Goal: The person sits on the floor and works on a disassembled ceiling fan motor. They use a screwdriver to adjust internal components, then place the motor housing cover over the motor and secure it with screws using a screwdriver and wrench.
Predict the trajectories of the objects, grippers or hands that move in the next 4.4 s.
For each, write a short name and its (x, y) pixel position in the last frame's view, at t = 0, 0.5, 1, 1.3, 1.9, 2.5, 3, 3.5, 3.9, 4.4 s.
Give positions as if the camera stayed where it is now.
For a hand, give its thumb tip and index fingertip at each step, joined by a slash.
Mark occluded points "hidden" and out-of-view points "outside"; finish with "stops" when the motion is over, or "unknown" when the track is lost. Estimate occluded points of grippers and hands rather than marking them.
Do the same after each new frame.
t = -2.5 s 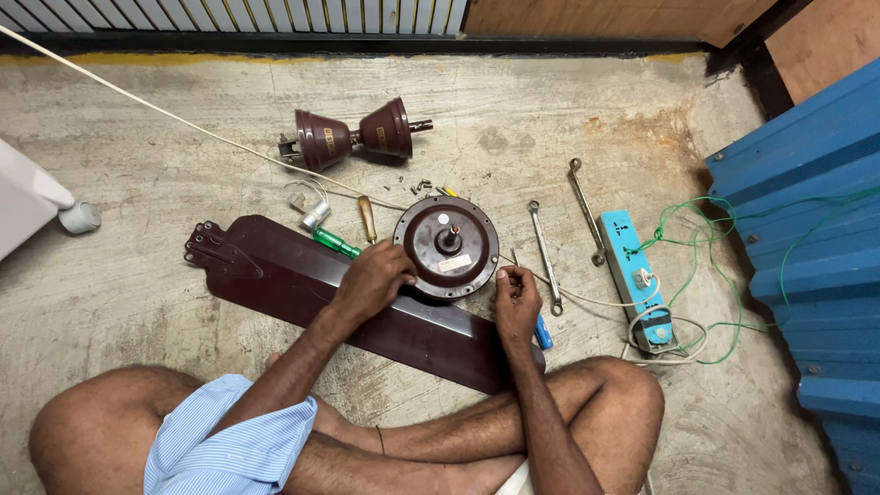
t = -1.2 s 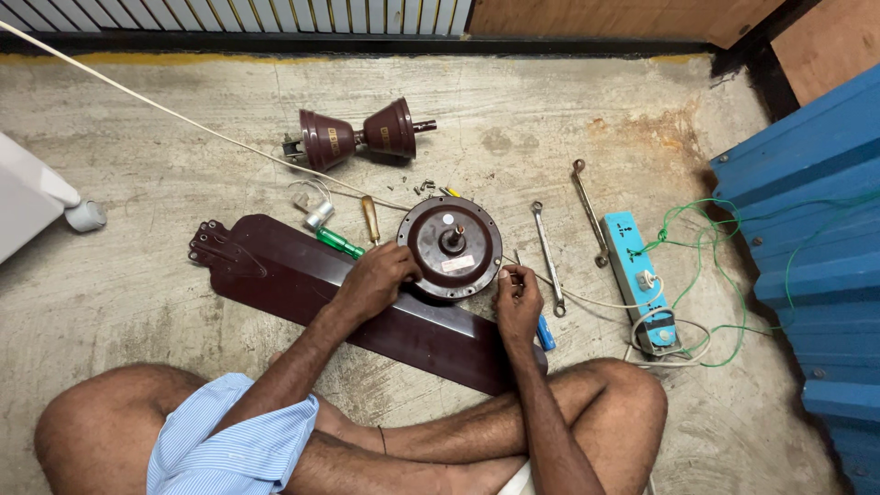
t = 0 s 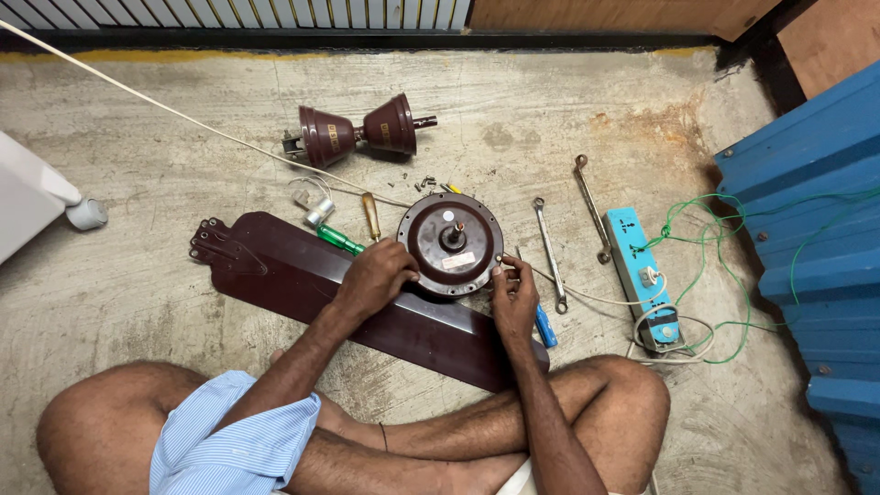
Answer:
left hand: (417, 279)/(411, 273) (410, 278)/(426, 270) (404, 262)/(397, 262) (407, 261)/(409, 274) (414, 261)/(407, 280) (415, 265)/(412, 276) (415, 265)/(411, 268) stops
right hand: (497, 270)/(503, 260) (497, 272)/(504, 260) (432, 286)/(434, 273) (415, 286)/(415, 272) (422, 286)/(420, 272) (422, 287)/(429, 277) (417, 289)/(424, 275) (418, 283)/(435, 283) (420, 288)/(428, 282) (423, 288)/(430, 282)

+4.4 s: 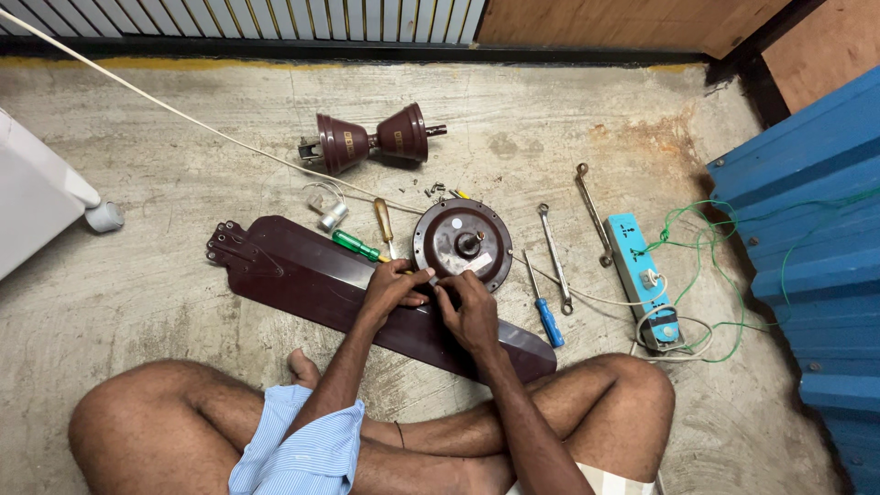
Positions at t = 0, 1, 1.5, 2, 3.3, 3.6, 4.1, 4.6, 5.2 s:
round maroon fan motor housing: (462, 246) (463, 250) (463, 254) (460, 254) (497, 279) (497, 279) (489, 276) (478, 271) (484, 269)
small metal screw: hidden hidden hidden hidden hidden hidden (430, 212) (440, 276) (440, 283)
left hand: (428, 272)/(421, 270) (423, 262)/(411, 264) (428, 269)/(410, 265) (421, 262)/(398, 246) (446, 212)/(441, 199) (448, 210)/(440, 204) (427, 208)/(422, 204) (438, 268)/(440, 279) (442, 281)/(439, 275)
right hand: (438, 290)/(444, 284) (465, 294)/(476, 295) (508, 270)/(517, 277) (509, 265)/(515, 259) (548, 283)/(554, 275) (548, 282)/(552, 275) (538, 279)/(545, 269) (520, 284)/(535, 262) (521, 299)/(528, 285)

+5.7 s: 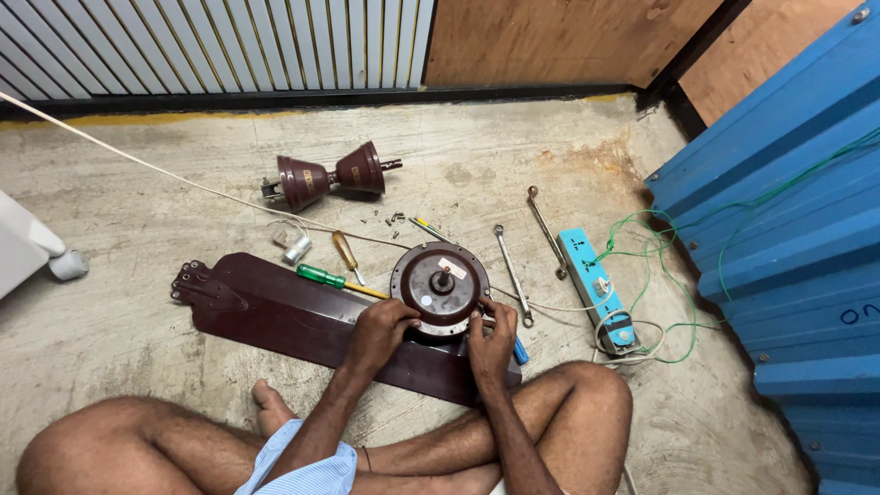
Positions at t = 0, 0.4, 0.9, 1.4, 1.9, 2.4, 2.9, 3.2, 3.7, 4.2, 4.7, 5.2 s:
round maroon fan motor housing: (440, 289) (441, 288) (438, 285) (441, 285) (440, 285) (439, 285) (438, 286) (438, 285) (439, 283) (434, 283) (432, 260) (434, 261)
small metal screw: (417, 323) (418, 324) (401, 314) hidden hidden hidden hidden hidden hidden hidden hidden hidden
left hand: (417, 321)/(416, 315) (417, 324)/(415, 317) (398, 307)/(389, 298) (408, 315)/(409, 329) (409, 314)/(405, 332) (413, 319)/(405, 337) (413, 320)/(406, 337) (412, 319)/(406, 336) (416, 317)/(412, 335) (416, 313)/(412, 335) (411, 314)/(413, 312) (405, 296)/(411, 307)
right hand: (476, 313)/(481, 298) (453, 318)/(454, 303) (412, 324)/(411, 307) (414, 327)/(424, 320) (422, 331)/(432, 328) (427, 331)/(436, 329) (427, 332)/(430, 325) (426, 331)/(431, 327) (426, 326)/(435, 327) (435, 329)/(435, 323) (435, 304)/(434, 299) (435, 306)/(440, 300)

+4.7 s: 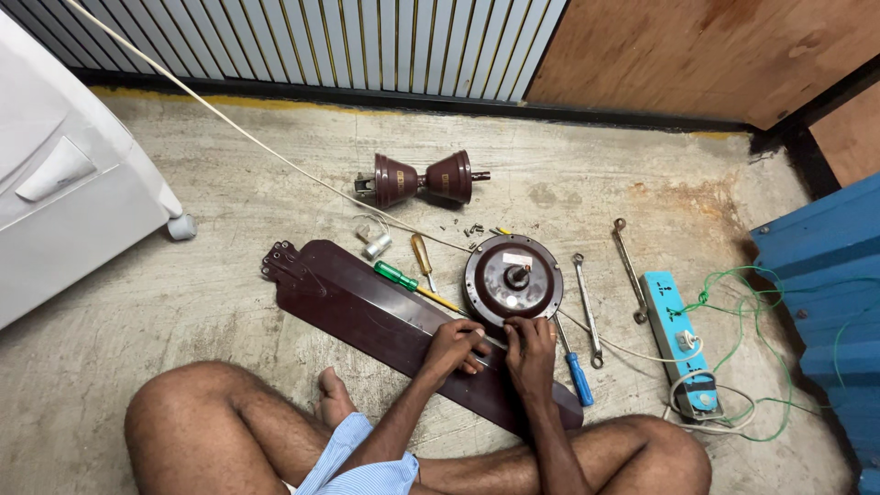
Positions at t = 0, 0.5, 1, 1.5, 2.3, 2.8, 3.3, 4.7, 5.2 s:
left hand: (479, 331)/(479, 329) (479, 313)/(481, 325) (121, 267)/(238, 288) (250, 203)/(301, 244) (489, 323)/(464, 277) (483, 321)/(464, 296) (472, 305)/(461, 287) (461, 306)/(469, 297) (429, 299)/(428, 287)
right hand: (509, 327)/(509, 322) (509, 329)/(514, 324) (540, 333)/(531, 359) (528, 328)/(529, 332) (517, 326)/(521, 322) (527, 328)/(530, 328) (552, 315)/(559, 317) (566, 359)/(580, 351) (557, 339)/(562, 334)

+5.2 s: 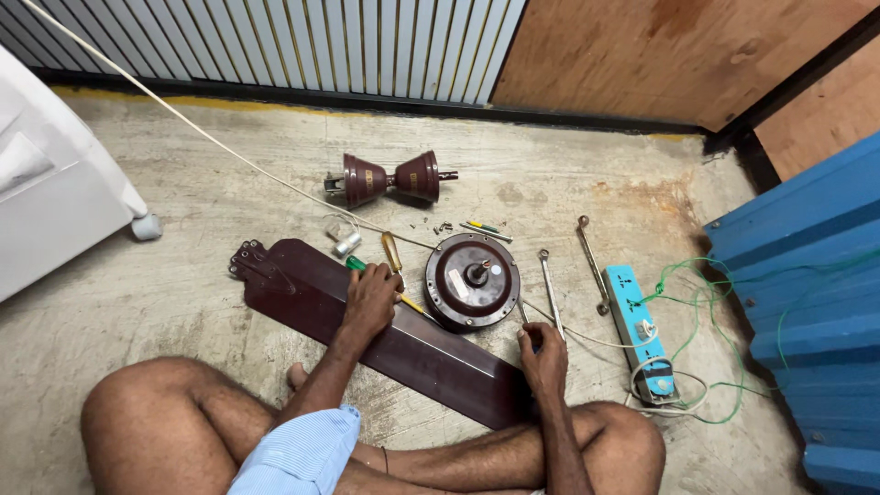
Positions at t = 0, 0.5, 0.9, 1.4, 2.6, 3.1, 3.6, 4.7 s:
amber-handled screwdriver: (393, 254) (385, 237) (432, 277) (500, 327) (485, 317) (489, 323) (490, 324) (508, 313)
left hand: (399, 295)/(399, 283) (398, 252)/(382, 244) (431, 296)/(432, 276) (466, 334)/(463, 309) (467, 316)/(479, 332) (465, 317)/(475, 335) (466, 318)/(473, 333) (446, 295)/(432, 267)
right hand: (523, 332)/(528, 328) (524, 329)/(527, 326) (513, 316)/(511, 307) (515, 333)/(520, 322) (487, 316)/(505, 314) (491, 326)/(513, 325) (494, 326)/(509, 332) (530, 323)/(517, 321)

